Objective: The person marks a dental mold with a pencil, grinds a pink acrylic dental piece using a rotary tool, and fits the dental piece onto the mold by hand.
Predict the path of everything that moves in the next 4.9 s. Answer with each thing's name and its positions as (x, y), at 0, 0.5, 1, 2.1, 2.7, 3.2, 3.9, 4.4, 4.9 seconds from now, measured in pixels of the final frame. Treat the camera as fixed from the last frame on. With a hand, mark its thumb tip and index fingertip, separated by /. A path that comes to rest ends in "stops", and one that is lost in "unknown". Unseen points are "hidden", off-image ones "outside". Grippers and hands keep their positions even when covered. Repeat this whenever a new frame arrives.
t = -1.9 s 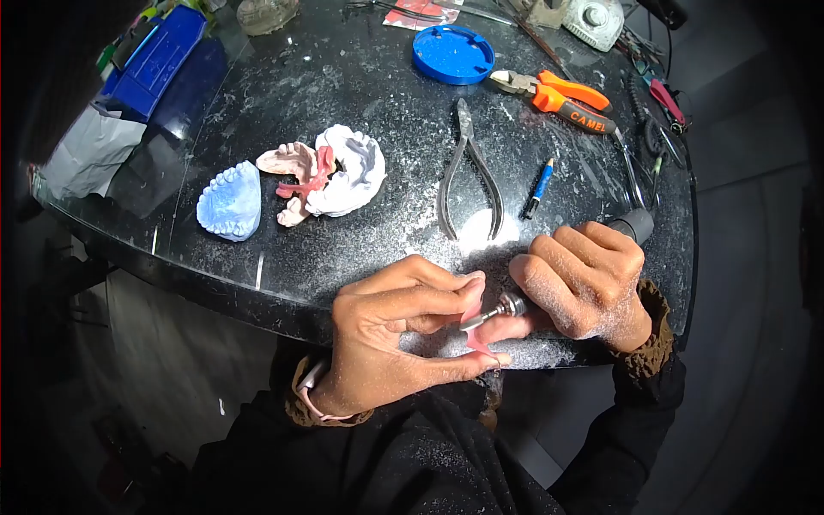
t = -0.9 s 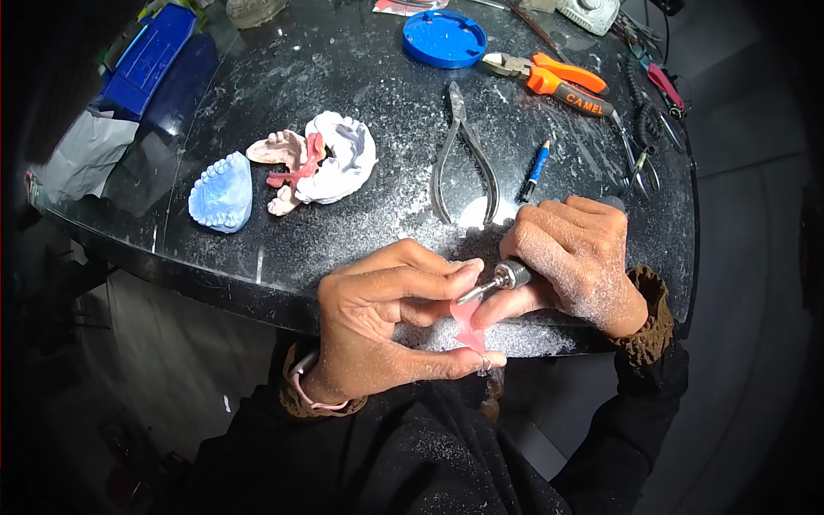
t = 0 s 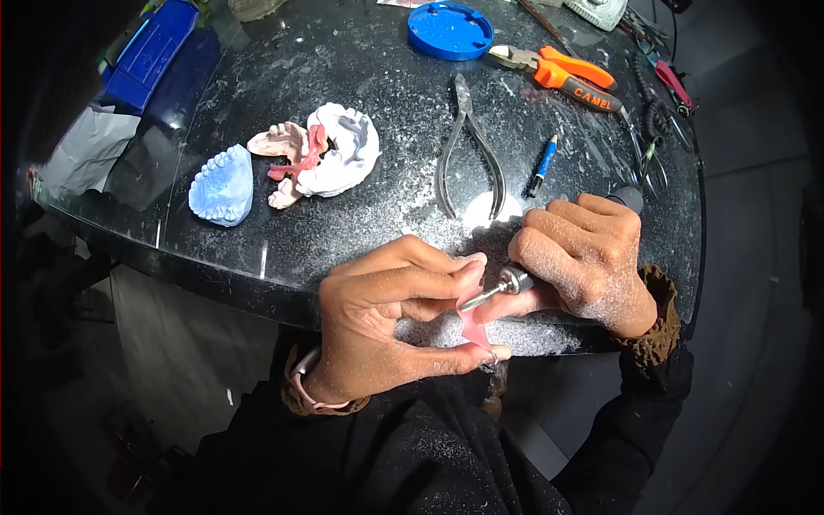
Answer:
pink acrylic dental plate: (472, 318) (474, 323) (472, 322) (473, 317) (474, 325) (475, 328) (479, 332) stops
left hand: (479, 360)/(473, 282) (479, 364)/(473, 286) (479, 362)/(473, 284) (487, 360)/(479, 278) (484, 369)/(479, 282) (486, 364)/(479, 286) (494, 351)/(485, 291) (494, 363)/(483, 293) (496, 363)/(478, 291)

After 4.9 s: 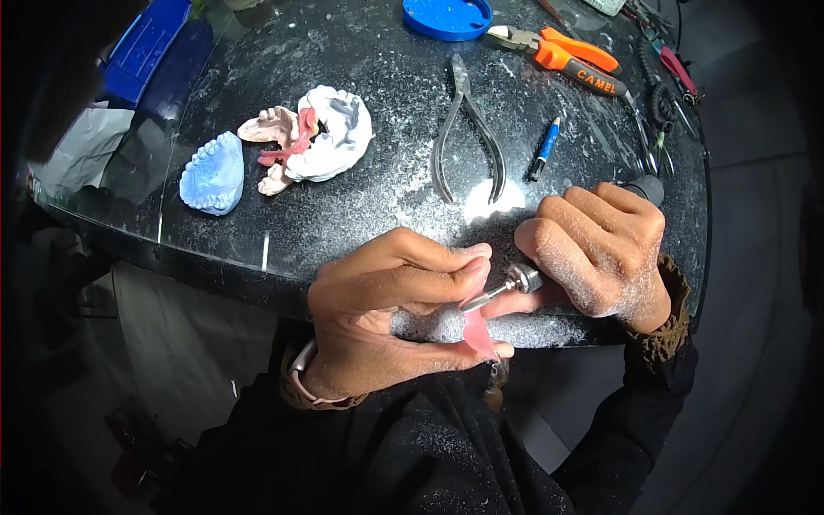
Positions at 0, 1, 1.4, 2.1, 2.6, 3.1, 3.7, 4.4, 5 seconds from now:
pink acrylic dental plate: (476, 328) (449, 327) (383, 301) (201, 316) (189, 279) (229, 264) (219, 289) (421, 361) (294, 399)
rotary grinding handpiece: (578, 242) (653, 154) (699, 62) outside outside outside outside stops
blue dental mold: (212, 175) (212, 175) (212, 175) (212, 175) (212, 175) (212, 175) (212, 175) (212, 175) (325, 343)
left hand: (495, 356)/(475, 280) (454, 385)/(423, 252) (435, 332)/(332, 273) (304, 332)/(122, 303) (284, 315)/(123, 233) (287, 275)/(174, 235) (271, 293)/(163, 281) (242, 212)/(158, 172) (352, 398)/(279, 301)
right hand: (486, 295)/(546, 243) (597, 154)/(671, 98) (721, 63)/(725, 43) outside outside outside outside (416, 349)/(458, 297) (331, 387)/(313, 413)

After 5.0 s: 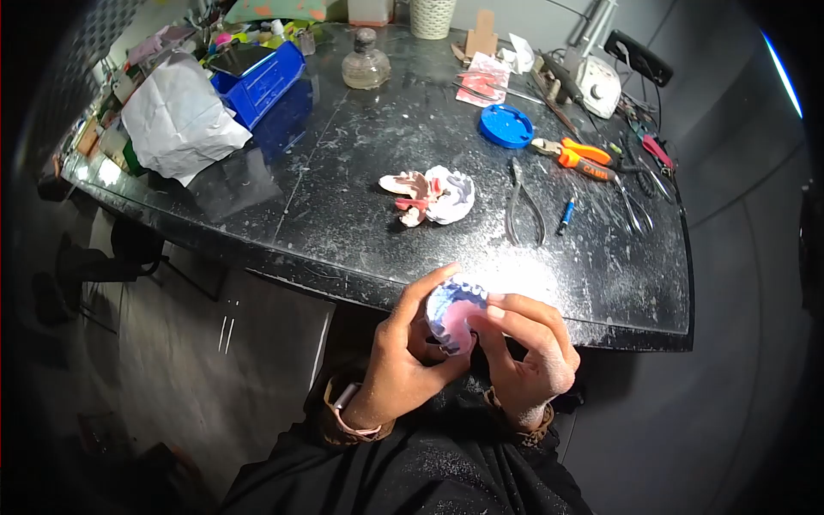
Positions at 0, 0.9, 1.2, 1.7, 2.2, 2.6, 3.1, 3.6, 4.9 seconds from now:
pink acrylic dental plate: (461, 322) (475, 333) (477, 337) (513, 328) (509, 328) hidden hidden hidden hidden
blue dental mold: (455, 313) (475, 330) (477, 334) (502, 330) (495, 331) (509, 344) (509, 338) (508, 322) (497, 331)
left hand: (472, 350)/(453, 267) (473, 334)/(480, 295) (478, 338)/(478, 288) (498, 337)/(499, 298) (499, 337)/(497, 301) (514, 369)/(506, 332) (510, 347)/(504, 318) (504, 325)/(497, 288) (495, 353)/(469, 321)
right hand: (479, 319)/(492, 307) (474, 352)/(503, 301) (478, 342)/(508, 307) (517, 331)/(522, 289) (502, 331)/(518, 294) (492, 354)/(548, 336) (497, 345)/(548, 321) (499, 330)/(559, 308) (490, 344)/(551, 302)

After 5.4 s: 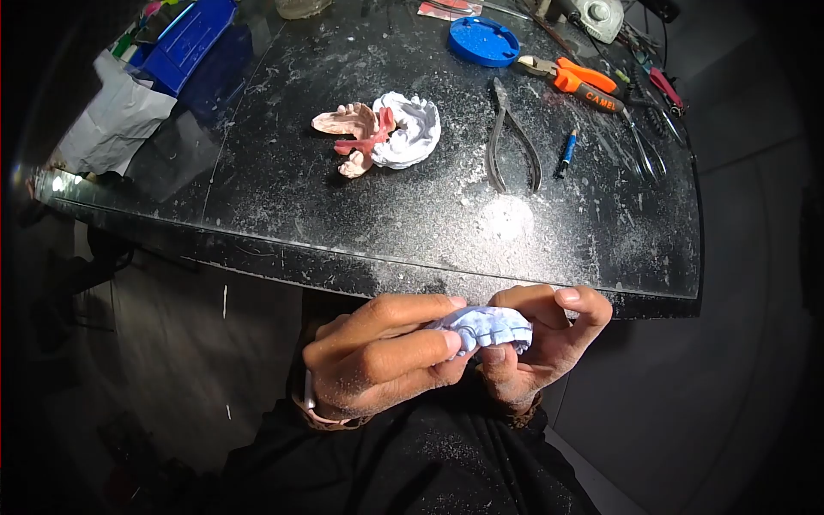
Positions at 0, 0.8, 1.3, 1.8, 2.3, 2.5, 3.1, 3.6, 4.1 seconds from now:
pink acrylic dental plate: hidden hidden hidden hidden (464, 328) (468, 324) (477, 309) (490, 303) (480, 305)
blue dental mold: (480, 331) (480, 333) (476, 332) (506, 362) (463, 328) (468, 326) (471, 314) stops
left hand: (482, 356)/(443, 332) (476, 358)/(443, 329) (474, 384)/(440, 301) (465, 341)/(500, 282) (417, 361)/(426, 222) (427, 363)/(429, 222) (449, 353)/(423, 227) (458, 346)/(421, 224) (452, 351)/(418, 224)
right hand: (468, 348)/(562, 290) (470, 351)/(565, 293) (485, 342)/(556, 269) (529, 363)/(562, 268) (466, 362)/(524, 365) (468, 358)/(521, 357) (476, 336)/(572, 319) (477, 338)/(582, 307) (470, 329)/(539, 332)

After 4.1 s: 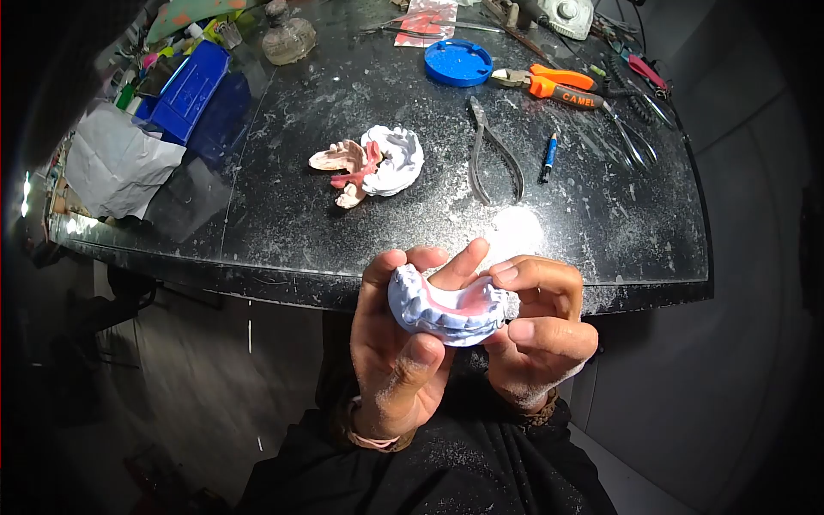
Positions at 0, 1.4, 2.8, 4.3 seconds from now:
pink acrylic dental plate: (456, 306) (461, 336) (460, 364) (486, 346)
blue dental mold: (451, 310) (448, 340) (451, 360) (460, 349)
left hand: (429, 346)/(397, 242) (370, 365)/(404, 264) (372, 388)/(392, 284) (420, 386)/(404, 279)
right hand: (457, 331)/(510, 326) (460, 366)/(495, 363) (454, 374)/(512, 382) (488, 359)/(551, 338)

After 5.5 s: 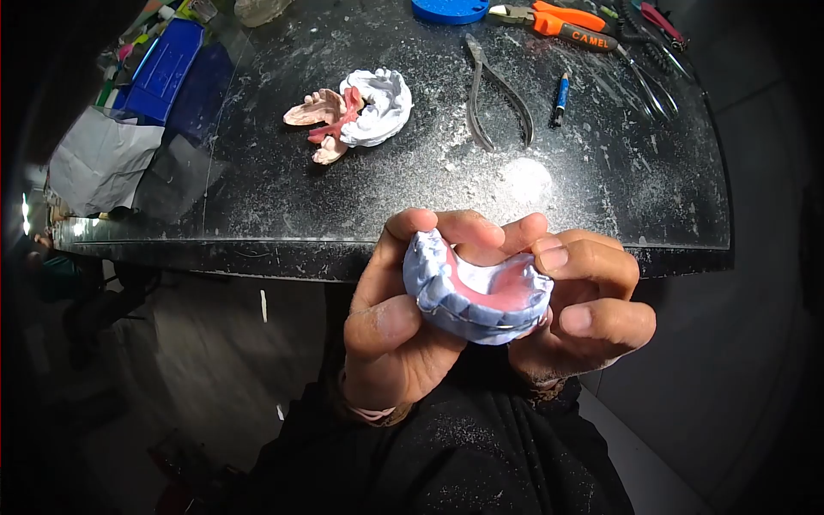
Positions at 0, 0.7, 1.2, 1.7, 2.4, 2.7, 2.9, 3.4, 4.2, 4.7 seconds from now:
pink acrylic dental plate: (491, 295) (486, 305) (487, 297) (639, 357) hidden hidden hidden hidden hidden hidden
blue dental mold: (476, 294) (471, 303) (473, 301) (641, 283) hidden hidden hidden hidden (773, 258) hidden
left hand: (400, 322)/(429, 199) (396, 337)/(413, 212) (401, 329)/(417, 217) unknown
right hand: (488, 312)/(558, 312) (481, 321)/(527, 332) (478, 305)/(594, 288) (642, 290)/(795, 268) unknown

